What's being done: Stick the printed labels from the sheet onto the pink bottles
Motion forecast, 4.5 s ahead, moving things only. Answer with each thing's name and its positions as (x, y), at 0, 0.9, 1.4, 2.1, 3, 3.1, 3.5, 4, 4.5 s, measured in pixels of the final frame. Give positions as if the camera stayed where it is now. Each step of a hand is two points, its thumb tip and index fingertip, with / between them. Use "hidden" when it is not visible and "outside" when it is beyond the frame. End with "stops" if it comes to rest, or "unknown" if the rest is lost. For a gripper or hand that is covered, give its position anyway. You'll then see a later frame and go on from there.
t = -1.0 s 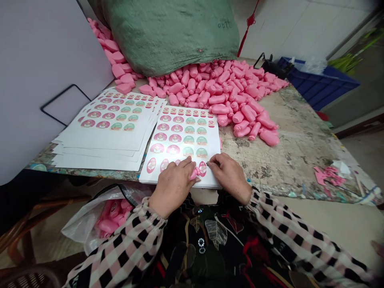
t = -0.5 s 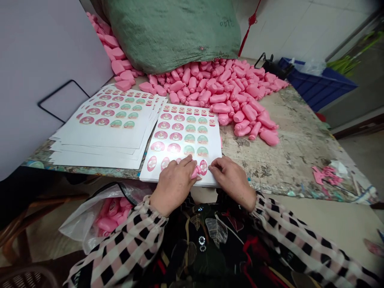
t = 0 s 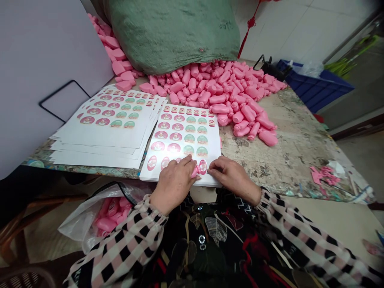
pink plastic bottle: (194, 171) (194, 171) (191, 167) (189, 164) (195, 175) (197, 176) (197, 177) (196, 177) (179, 165)
oval pink label sticker: (203, 166) (203, 166) (203, 167) (203, 167) (200, 179) (200, 180) (199, 180) (198, 185) (181, 171)
left hand: (198, 177)/(197, 163) (198, 176)/(197, 163) (195, 175)/(199, 160) (197, 177)/(196, 155) (187, 155)/(203, 159) (189, 156)/(206, 161) (190, 158)/(206, 162) (202, 168)/(204, 165) (182, 156)/(184, 152)
right hand: (211, 170)/(210, 172) (209, 163)/(211, 169) (207, 165)/(212, 168) (209, 167)/(211, 172) (206, 177)/(212, 181) (206, 179)/(210, 182) (204, 179)/(209, 181) (202, 182)/(206, 185) (223, 170)/(225, 168)

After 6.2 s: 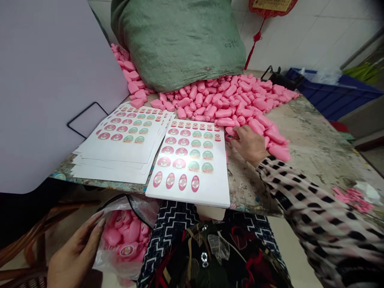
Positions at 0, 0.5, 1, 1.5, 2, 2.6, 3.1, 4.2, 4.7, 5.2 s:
pink plastic bottle: hidden (192, 234) (186, 190) (187, 188) (186, 189) (186, 189) (187, 188) (188, 184) (187, 183) (165, 185)
left hand: (104, 226)/(102, 214) (210, 230)/(213, 213) (189, 195)/(191, 183) (191, 194)/(190, 181) (191, 195)/(191, 178) (190, 197)/(192, 180) (190, 197)/(192, 180) (190, 195)/(195, 175) (191, 196)/(194, 173) (166, 171)/(178, 166)
right hand: (233, 138)/(233, 130) (203, 209)/(195, 200) (205, 175)/(205, 175) (204, 176)/(206, 177) (205, 178)/(205, 178) (204, 189)/(205, 190) (204, 184)/(206, 184) (200, 181)/(205, 183) (201, 182)/(206, 186) (207, 180)/(211, 183)

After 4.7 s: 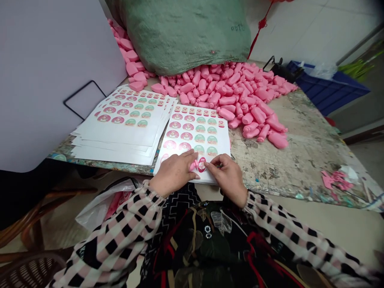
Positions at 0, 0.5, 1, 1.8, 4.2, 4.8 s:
pink plastic bottle: (193, 166) (176, 163) (199, 175) (199, 176) hidden hidden
pink plastic bottle: hidden hidden hidden hidden (235, 142) (171, 190)
oval pink label sticker: (202, 164) (208, 160) (201, 177) (200, 181) hidden hidden
left hand: (196, 177)/(199, 156) (179, 148)/(187, 147) (190, 153)/(209, 159) (202, 161)/(206, 162) (118, 200)/(119, 196) (190, 195)/(188, 186)
right hand: (208, 164)/(211, 168) (214, 161)/(218, 164) (209, 175)/(214, 177) (209, 176)/(212, 177) (247, 139)/(247, 138) (200, 166)/(195, 167)

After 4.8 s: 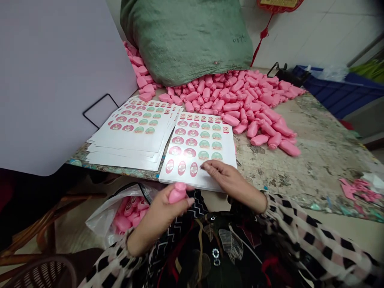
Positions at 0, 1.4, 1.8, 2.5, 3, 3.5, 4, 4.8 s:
pink plastic bottle: (176, 194) (184, 176) (184, 178) (185, 179) (184, 174) (187, 171) (184, 171) (190, 185)
oval pink label sticker: (194, 170) (194, 170) (194, 170) (194, 170) (193, 170) (193, 170) (193, 170) (194, 186)
left hand: (195, 200)/(193, 191) (188, 179)/(188, 167) (188, 182)/(188, 169) (189, 182)/(190, 169) (189, 180)/(186, 174) (191, 180)/(195, 161) (190, 181)/(190, 158) (182, 164)/(200, 169)
right hand: (204, 170)/(200, 171) (204, 168)/(203, 169) (204, 169)/(203, 170) (203, 170)/(203, 172) (199, 165)/(203, 170) (199, 166)/(203, 169) (198, 168)/(203, 173) (201, 184)/(208, 186)

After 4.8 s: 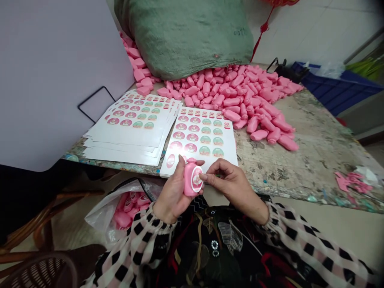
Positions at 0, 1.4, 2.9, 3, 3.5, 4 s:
pink plastic bottle: (191, 178) (187, 171) hidden hidden hidden hidden
pink plastic bottle: hidden hidden hidden hidden (201, 165) (151, 174)
left hand: (183, 158)/(201, 162) (197, 162)/(195, 160) unknown
right hand: (203, 176)/(210, 178) (222, 169)/(223, 171) (258, 139)/(252, 137) (259, 137)/(256, 135) (213, 165)/(217, 166) (201, 164)/(195, 162)

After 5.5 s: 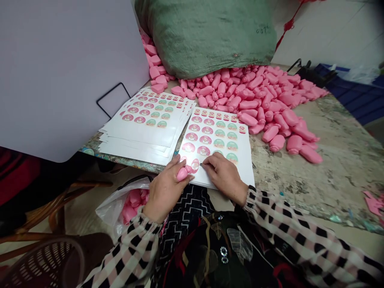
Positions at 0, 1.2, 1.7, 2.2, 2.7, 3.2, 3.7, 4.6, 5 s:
pink plastic bottle: (183, 174) (184, 173) (185, 176) (202, 192) (202, 190) (185, 197) (203, 186) stops
oval pink label sticker: (195, 166) (195, 166) (195, 165) (195, 167) (195, 164) (216, 156) (207, 186) (204, 188) (206, 192)
left hand: (191, 176)/(188, 162) (191, 176)/(188, 162) (190, 179)/(188, 165) (205, 191)/(204, 170) (202, 191)/(205, 172) (201, 196)/(198, 178) (193, 166)/(216, 172) (193, 166)/(214, 171) (213, 181)/(213, 178)
right hand: (206, 165)/(204, 167) (205, 166)/(203, 167) (201, 165)/(204, 168) (200, 164)/(205, 168) (200, 159)/(205, 161) (222, 156)/(227, 158) (215, 183)/(221, 185) (211, 185)/(215, 186) (214, 187)/(215, 188)

